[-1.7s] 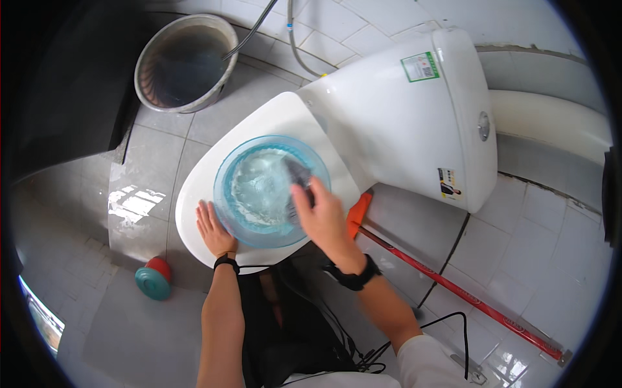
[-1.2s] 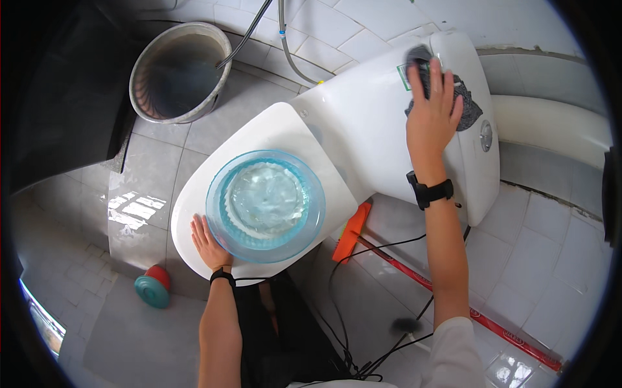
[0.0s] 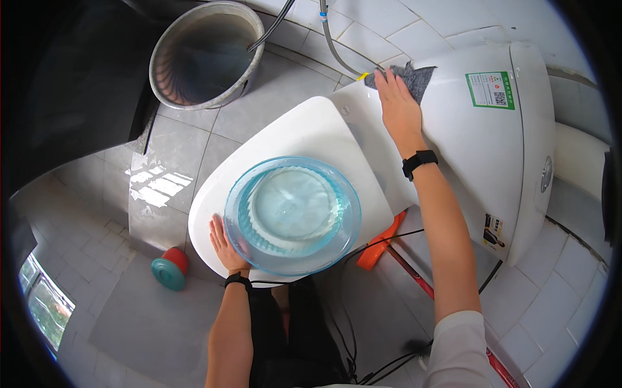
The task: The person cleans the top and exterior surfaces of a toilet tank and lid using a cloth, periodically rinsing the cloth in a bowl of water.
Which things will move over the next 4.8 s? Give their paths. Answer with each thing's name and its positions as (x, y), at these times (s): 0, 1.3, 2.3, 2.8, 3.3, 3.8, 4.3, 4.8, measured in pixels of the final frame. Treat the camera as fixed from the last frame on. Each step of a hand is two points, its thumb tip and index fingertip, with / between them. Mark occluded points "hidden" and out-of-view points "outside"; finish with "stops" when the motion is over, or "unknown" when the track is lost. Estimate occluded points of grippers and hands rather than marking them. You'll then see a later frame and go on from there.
dark gray cleaning cloth: (403, 81) (417, 135) (411, 183) (424, 148) (370, 125) (348, 103) (346, 98) (360, 101)
right hand: (387, 99)/(383, 76) (409, 147)/(403, 123) (416, 194)/(408, 176) (421, 163)/(410, 140) (373, 152)/(361, 133) (358, 128)/(338, 110) (339, 114)/(319, 102) (366, 118)/(359, 100)

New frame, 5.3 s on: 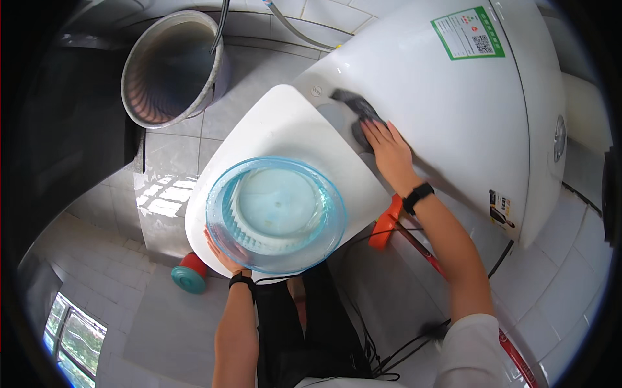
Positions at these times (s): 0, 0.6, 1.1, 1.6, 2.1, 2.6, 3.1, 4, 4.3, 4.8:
dark gray cleaning cloth: (363, 118) (336, 76) (368, 121) (359, 117) (341, 101) (352, 113) (349, 107) (377, 149) (396, 169) (374, 128)
right hand: (376, 143)/(367, 123) (346, 95)/(335, 76) (377, 148)/(367, 129) (369, 139)/(352, 124) (362, 122)/(348, 104) (371, 144)/(352, 132) (352, 137)/(336, 122) (373, 163)/(370, 151) (396, 187)/(393, 171) (384, 154)/(377, 137)

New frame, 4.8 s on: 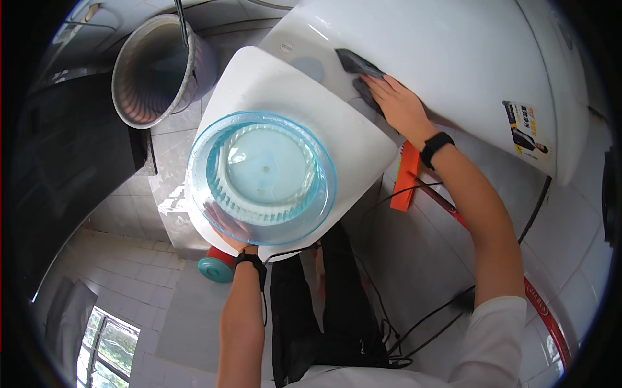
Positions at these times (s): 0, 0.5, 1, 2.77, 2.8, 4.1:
dark gray cleaning cloth: (363, 75) (400, 122) (401, 127) (396, 133) (394, 137) (272, 193)
right hand: (382, 100)/(369, 84) (388, 159)/(381, 144) (380, 142)/(387, 126) (391, 129)/(400, 126) (389, 133)/(393, 129) (272, 205)/(283, 175)

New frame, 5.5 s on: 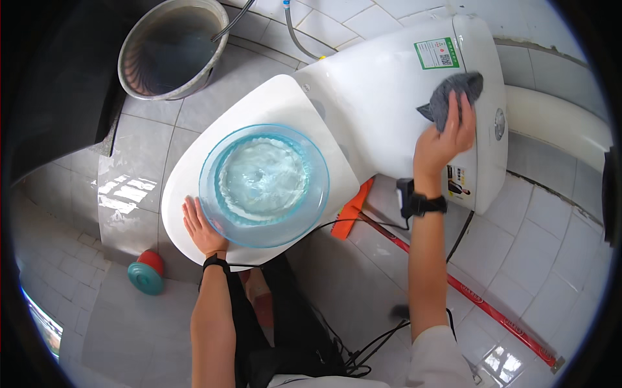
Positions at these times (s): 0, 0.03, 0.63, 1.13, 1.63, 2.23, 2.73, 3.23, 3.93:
dark gray cleaning cloth: (451, 99) (447, 93) (404, 96) (356, 106) (377, 43) (347, 121) (387, 54) (416, 140) (439, 85)
right hand: (441, 123)/(457, 102) (437, 115)/(447, 91) (409, 120)/(402, 88) (369, 122)/(358, 101) (381, 63)/(376, 40) (362, 138)/(350, 122) (385, 86)/(375, 65) (416, 159)/(403, 139) (433, 116)/(422, 87)

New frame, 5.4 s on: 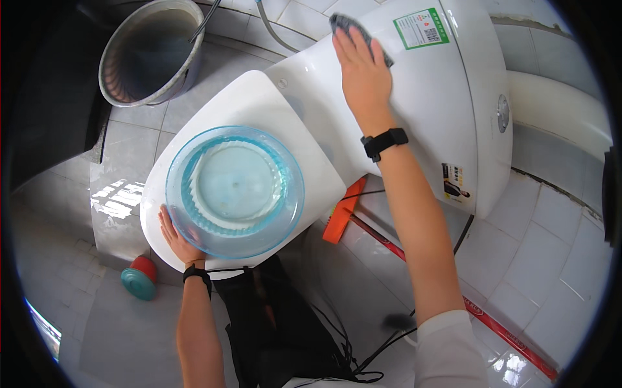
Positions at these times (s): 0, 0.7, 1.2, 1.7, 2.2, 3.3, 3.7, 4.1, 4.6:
dark gray cleaning cloth: (359, 40) (354, 53) (378, 165) (365, 158) (440, 179) (423, 104) (361, 147) (333, 174) (233, 200)
right hand: (351, 64)/(341, 40) (346, 75)/(339, 52) (377, 178)/(370, 160) (363, 167)/(358, 150) (419, 180)/(427, 166) (405, 115)/(406, 88) (357, 158)/(352, 143) (352, 194)/(336, 164) (239, 213)/(230, 198)

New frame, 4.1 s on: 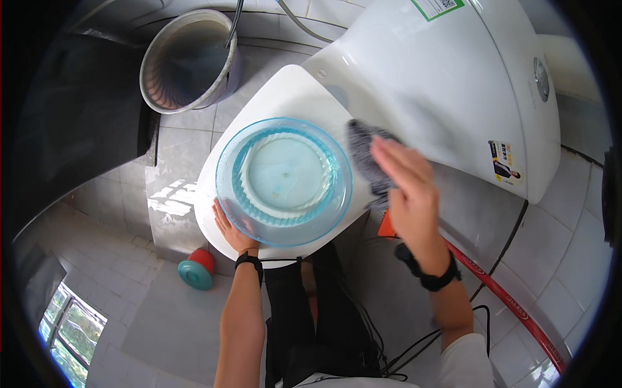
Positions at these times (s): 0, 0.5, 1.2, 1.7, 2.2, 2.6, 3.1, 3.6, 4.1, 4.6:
dark gray cleaning cloth: (374, 158) (282, 191) (535, 159) (491, 25) (511, 90) (481, 27) (479, 26) (504, 75) (497, 59) (505, 94)
right hand: (396, 178)/(375, 147) (289, 203)/(280, 189) (524, 182)/(538, 148) (462, 41)/(485, 5) (487, 93)/(522, 61) (465, 42)/outside (464, 47)/outside (483, 91)/(502, 44) (482, 84)/(500, 37) (490, 114)/(518, 78)

